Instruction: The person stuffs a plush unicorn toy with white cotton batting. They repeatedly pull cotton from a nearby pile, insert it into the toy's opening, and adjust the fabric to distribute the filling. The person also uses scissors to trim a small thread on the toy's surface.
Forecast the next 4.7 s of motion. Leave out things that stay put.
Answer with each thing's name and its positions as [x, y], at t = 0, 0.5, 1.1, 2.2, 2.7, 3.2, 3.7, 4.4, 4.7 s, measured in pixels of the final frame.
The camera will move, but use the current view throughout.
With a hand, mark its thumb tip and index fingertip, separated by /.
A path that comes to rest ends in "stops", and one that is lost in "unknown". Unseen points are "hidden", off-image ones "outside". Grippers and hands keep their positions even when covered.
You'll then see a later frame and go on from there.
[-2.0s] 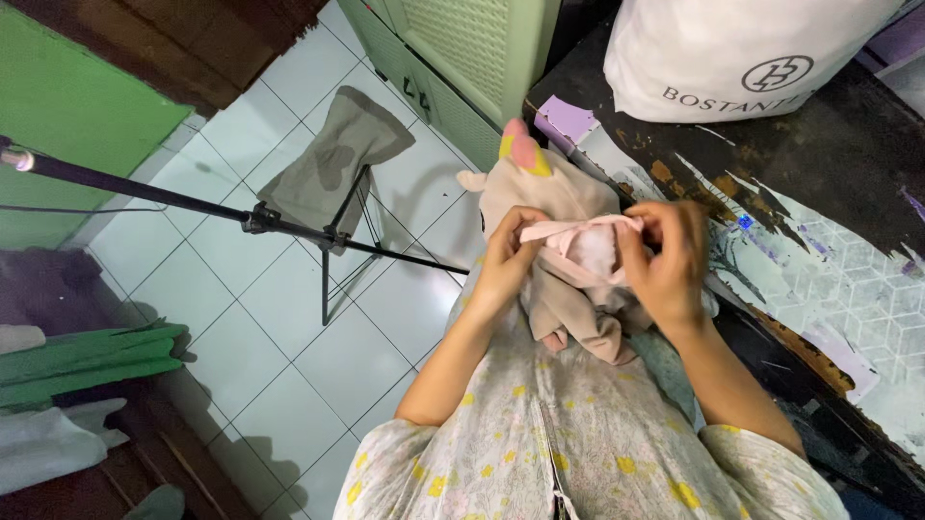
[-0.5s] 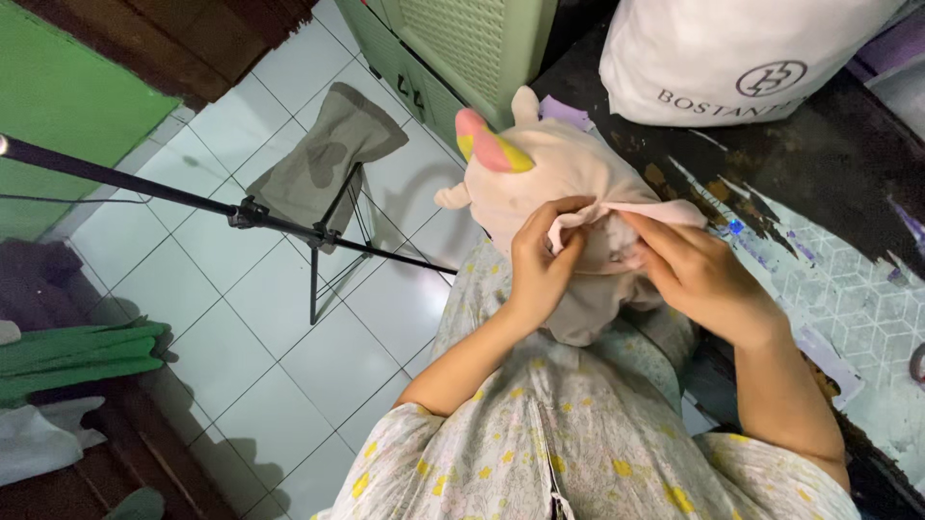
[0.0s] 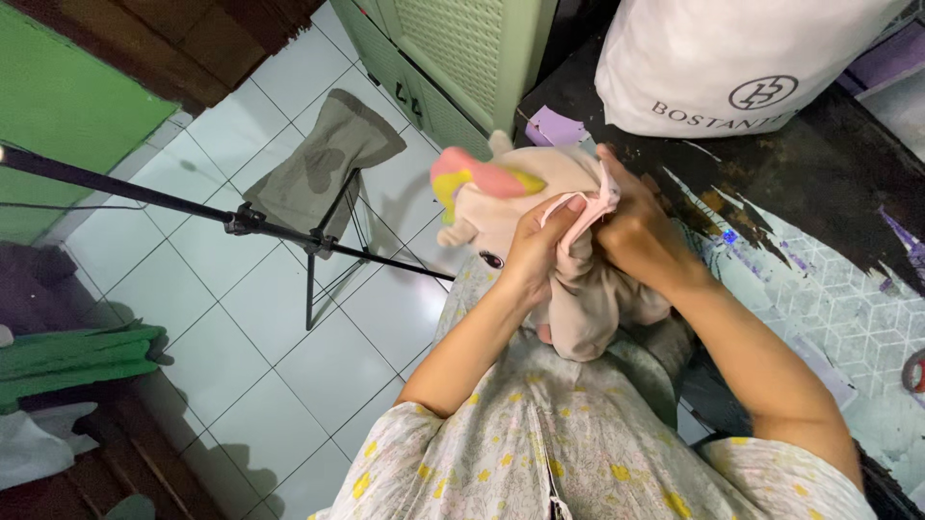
pink plush unicorn toy: [542, 231] [548, 229] [554, 237] [592, 249] [627, 229] stops
left hand: [576, 204]/[594, 199] [565, 254]/[555, 204] [558, 247]/[574, 212] [624, 194]/[614, 171] outside outside outside outside outside
right hand: [593, 226]/[583, 202] [581, 209]/[591, 206] [581, 238]/[577, 222] [705, 232]/[690, 201] outside unknown

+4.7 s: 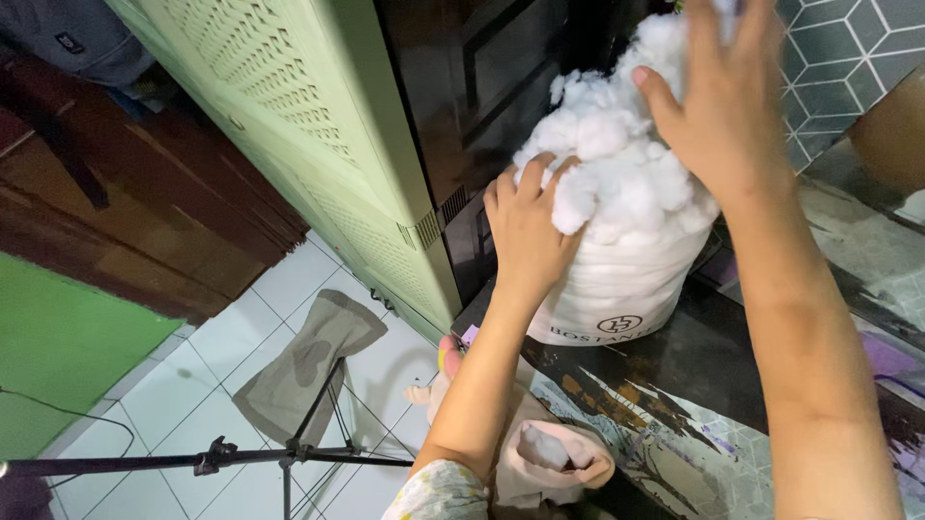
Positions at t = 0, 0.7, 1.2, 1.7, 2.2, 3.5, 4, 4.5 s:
pink plush unicorn toy: [526, 439] [526, 439] [526, 439] [526, 439] [526, 439] [526, 439] [526, 439] [490, 457]
handful of white cotton batting: hidden [596, 136] [593, 148] [764, 102] outside [645, 380] [659, 386] [640, 403]
left hand: [587, 210]/[574, 160] [588, 230]/[563, 176] [595, 235]/[550, 174] [600, 223]/[556, 160] [646, 306]/[573, 235] [651, 413]/[634, 369] [653, 442]/[655, 387] [572, 496]/[556, 435]
right hand: [649, 79]/[690, 6] [560, 220]/[607, 136] [585, 193]/[600, 148] [811, 83]/[866, 40] outside [634, 378]/[645, 355] [623, 384]/[634, 363] [622, 406]/[635, 385]

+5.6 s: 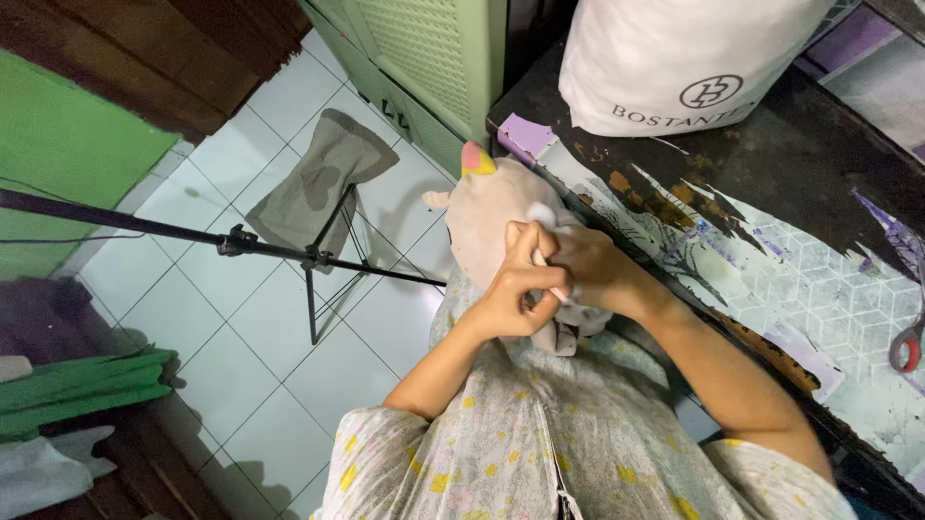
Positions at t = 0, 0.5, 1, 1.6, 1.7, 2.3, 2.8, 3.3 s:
handful of white cotton batting: [546, 221] [550, 235] [553, 250] hidden hidden hidden hidden hidden
left hand: [560, 302]/[566, 300] [518, 255]/[494, 254] [504, 253]/[503, 231] [536, 273]/[552, 239] [540, 278]/[556, 249] [491, 245]/[501, 232] [509, 230]/[518, 214] [566, 257]/[590, 269]
right hand: [554, 284]/[550, 265] [541, 257]/[532, 238] [557, 288]/[570, 264] [521, 247]/[516, 229] [504, 250]/[492, 227] [530, 272]/[542, 209] [521, 279]/[517, 242] [525, 268]/[524, 258]

